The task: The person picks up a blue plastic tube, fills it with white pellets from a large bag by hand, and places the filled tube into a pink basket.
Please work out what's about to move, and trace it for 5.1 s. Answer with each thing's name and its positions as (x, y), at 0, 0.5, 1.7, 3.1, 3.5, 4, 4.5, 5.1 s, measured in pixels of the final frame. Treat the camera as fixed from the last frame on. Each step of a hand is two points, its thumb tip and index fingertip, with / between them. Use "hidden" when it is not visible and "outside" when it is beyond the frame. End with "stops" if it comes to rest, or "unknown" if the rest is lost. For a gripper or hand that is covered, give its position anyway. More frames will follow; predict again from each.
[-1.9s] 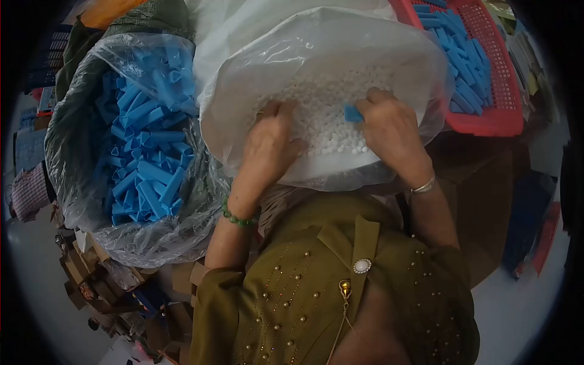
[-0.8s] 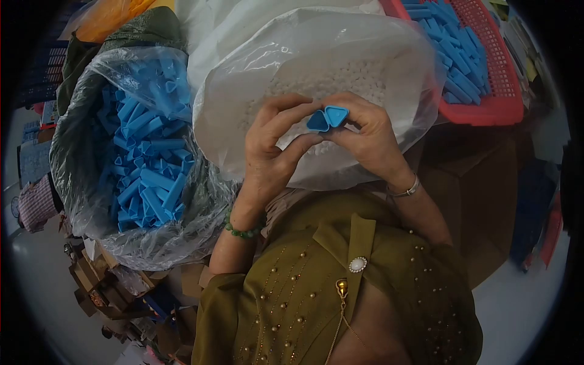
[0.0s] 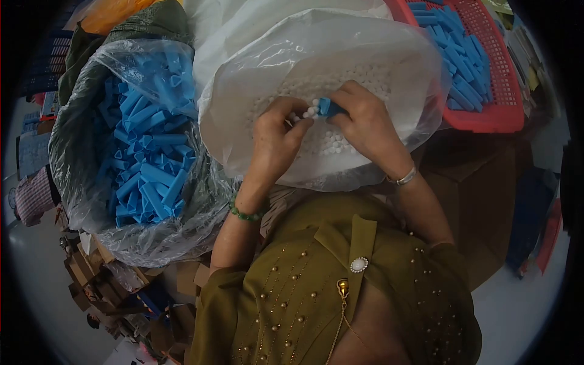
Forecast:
blue plastic tube: hidden hidden hidden (333, 105) (334, 108) (331, 114) (328, 140) hidden
left hand: (307, 126)/(304, 112) (331, 131)/(329, 104) (176, 161)/(170, 159) (313, 119)/(311, 103) (317, 120)/(321, 102) (321, 130)/(322, 101) (329, 151)/(335, 127) (183, 157)/(184, 152)
right hand: (339, 113)/(336, 108) (338, 127)/(328, 112) (453, 76)/(461, 55) (334, 125)/(329, 107) (338, 125)/(332, 109) (335, 127)/(326, 109) (334, 137)/(310, 122) (478, 73)/(489, 55)

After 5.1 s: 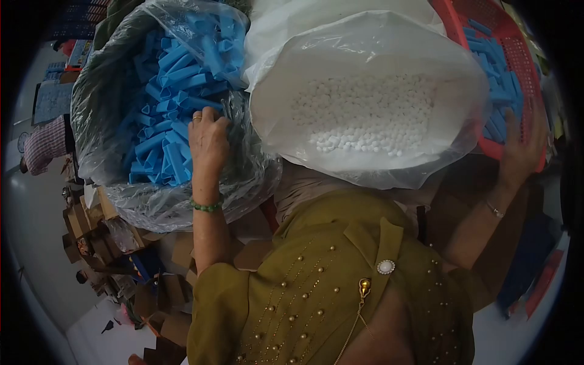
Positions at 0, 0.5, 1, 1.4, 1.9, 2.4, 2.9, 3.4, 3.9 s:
blue plastic tube: hidden (325, 134) (374, 106) (376, 103) (378, 109) (384, 127) (384, 132) (514, 134) hidden
left hand: (218, 124)/(220, 119) (290, 132)/(288, 125) (345, 114)/(345, 96) (359, 117)/(363, 93) (376, 128)/(377, 92) (367, 131)/(359, 97) (384, 144)/(396, 119) (233, 137)/(234, 119) (208, 153)/(214, 131)
right hand: (516, 110)/(528, 96) (360, 156)/(362, 128) (389, 116)/(386, 108) (385, 118)/(378, 99) (383, 124)/(379, 107) (391, 132)/(388, 121) (398, 129)/(373, 100) (504, 138)/(518, 102) (399, 144)/(394, 126)

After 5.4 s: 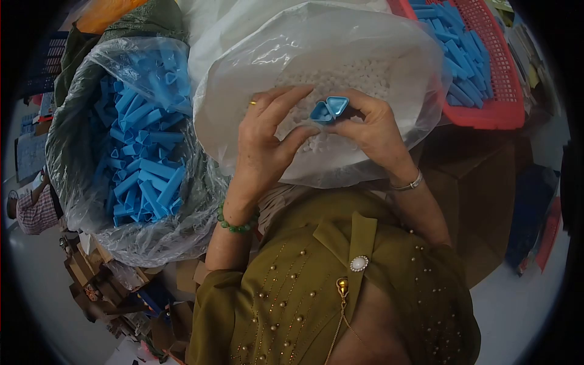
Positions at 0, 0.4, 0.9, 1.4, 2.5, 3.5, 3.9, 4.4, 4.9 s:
blue plastic tube: (328, 110) (328, 126) (437, 124) hidden hidden hidden hidden hidden hidden
blue plastic tube: hidden hidden hidden (151, 174) (323, 108) (337, 107) (327, 115) (321, 129) (488, 76)
left hand: (306, 125)/(309, 91) (322, 137)/(325, 111) (226, 181)/(226, 161) (153, 189)/(148, 178) (308, 120)/(306, 101) (305, 123)/(306, 106) (315, 128)/(315, 99) (331, 142)/(331, 114) (184, 147)/(185, 141)
right hand: (329, 127)/(323, 106) (340, 122)/(315, 100) (430, 133)/(443, 81) (379, 133)/(373, 105) (325, 125)/(320, 106) (343, 120)/(339, 98) (331, 126)/(325, 109) (329, 129)/(305, 116) (483, 77)/(485, 58)

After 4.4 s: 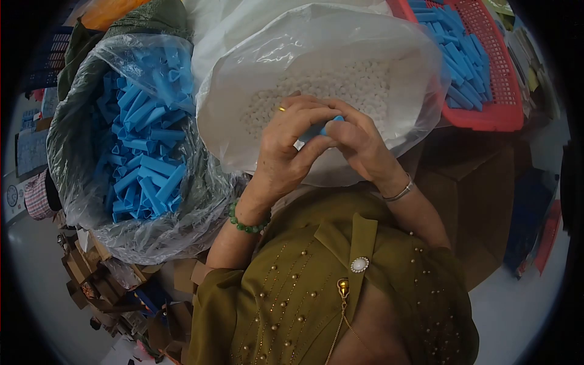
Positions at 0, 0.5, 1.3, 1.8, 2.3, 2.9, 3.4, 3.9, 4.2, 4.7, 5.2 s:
blue plastic tube: (324, 128) (487, 78) hidden hidden hidden hidden hidden hidden hidden hidden hidden
blue plastic tube: hidden hidden hidden (195, 185) (351, 100) (328, 106) (333, 110) (328, 114) (308, 111) (323, 143) hidden
left hand: (333, 140)/(333, 113) (186, 144)/(188, 138) (157, 148)/(158, 126) (172, 196)/(167, 193) (297, 137)/(292, 104) (309, 120)/(311, 97) (315, 122)/(315, 97) (315, 129)/(314, 99) (310, 128)/(304, 99) (331, 155)/(333, 129) (120, 80)/(108, 76)
right hand: (332, 127)/(307, 114) (483, 79)/(485, 61) (338, 135)/(338, 127) (325, 148)/(317, 135) (358, 113)/(355, 103) (330, 125)/(324, 108) (334, 126)/(325, 107) (331, 128)/(323, 114) (352, 106)/(345, 80) (324, 146)/(299, 113) (480, 54)/(486, 37)

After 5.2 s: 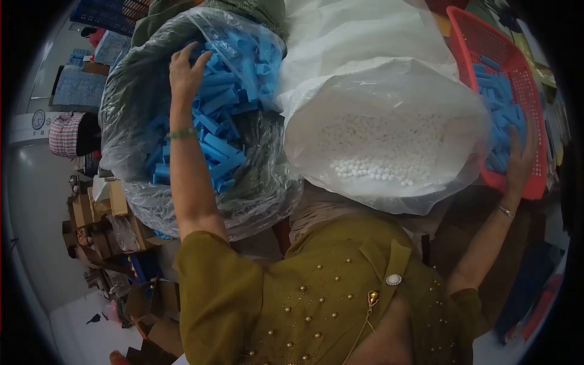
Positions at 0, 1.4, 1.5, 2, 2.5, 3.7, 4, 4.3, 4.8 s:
blue plastic tube: hidden (277, 150) (277, 150) (277, 150) (262, 144) (390, 141) (393, 144) (392, 149) (394, 143)
left hand: (208, 51)/(195, 43) (226, 61)/(226, 60) (223, 70)/(220, 67) (236, 137)/(239, 121) (256, 171)/(260, 162) (378, 147)/(386, 124) (382, 155)/(387, 130) (386, 158)/(395, 136) (374, 142)/(378, 122)
right hand: (519, 129)/(527, 114) (454, 168)/(467, 144) (440, 172)/(453, 146) (422, 188)/(432, 163) (400, 195)/(403, 176) (394, 155)/(395, 139) (393, 159)/(392, 144) (400, 159)/(395, 137) (400, 161)/(398, 145)

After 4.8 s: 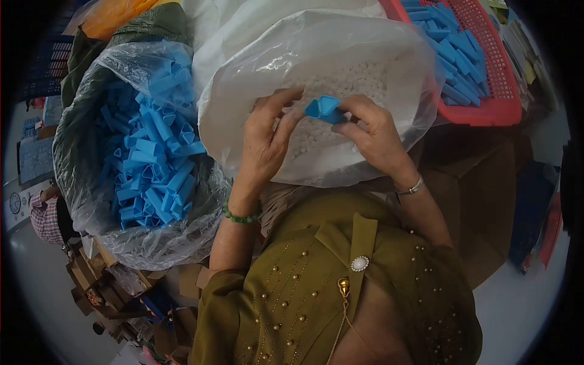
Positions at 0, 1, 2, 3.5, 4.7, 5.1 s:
blue plastic tube: (326, 110) (339, 114) (333, 136) hidden hidden hidden
blue plastic tube: hidden hidden hidden (151, 144) (328, 107) (337, 99)
left hand: (301, 117)/(299, 95) (308, 119)/(315, 101) (331, 148)/(335, 125) (163, 158)/(143, 150) (314, 116)/(315, 97) (310, 107)/(308, 92)
right hand: (339, 127)/(330, 112) (346, 127)/(335, 109) (346, 132)/(310, 111) (320, 151)/(312, 134) (337, 126)/(327, 107) (341, 113)/(334, 94)

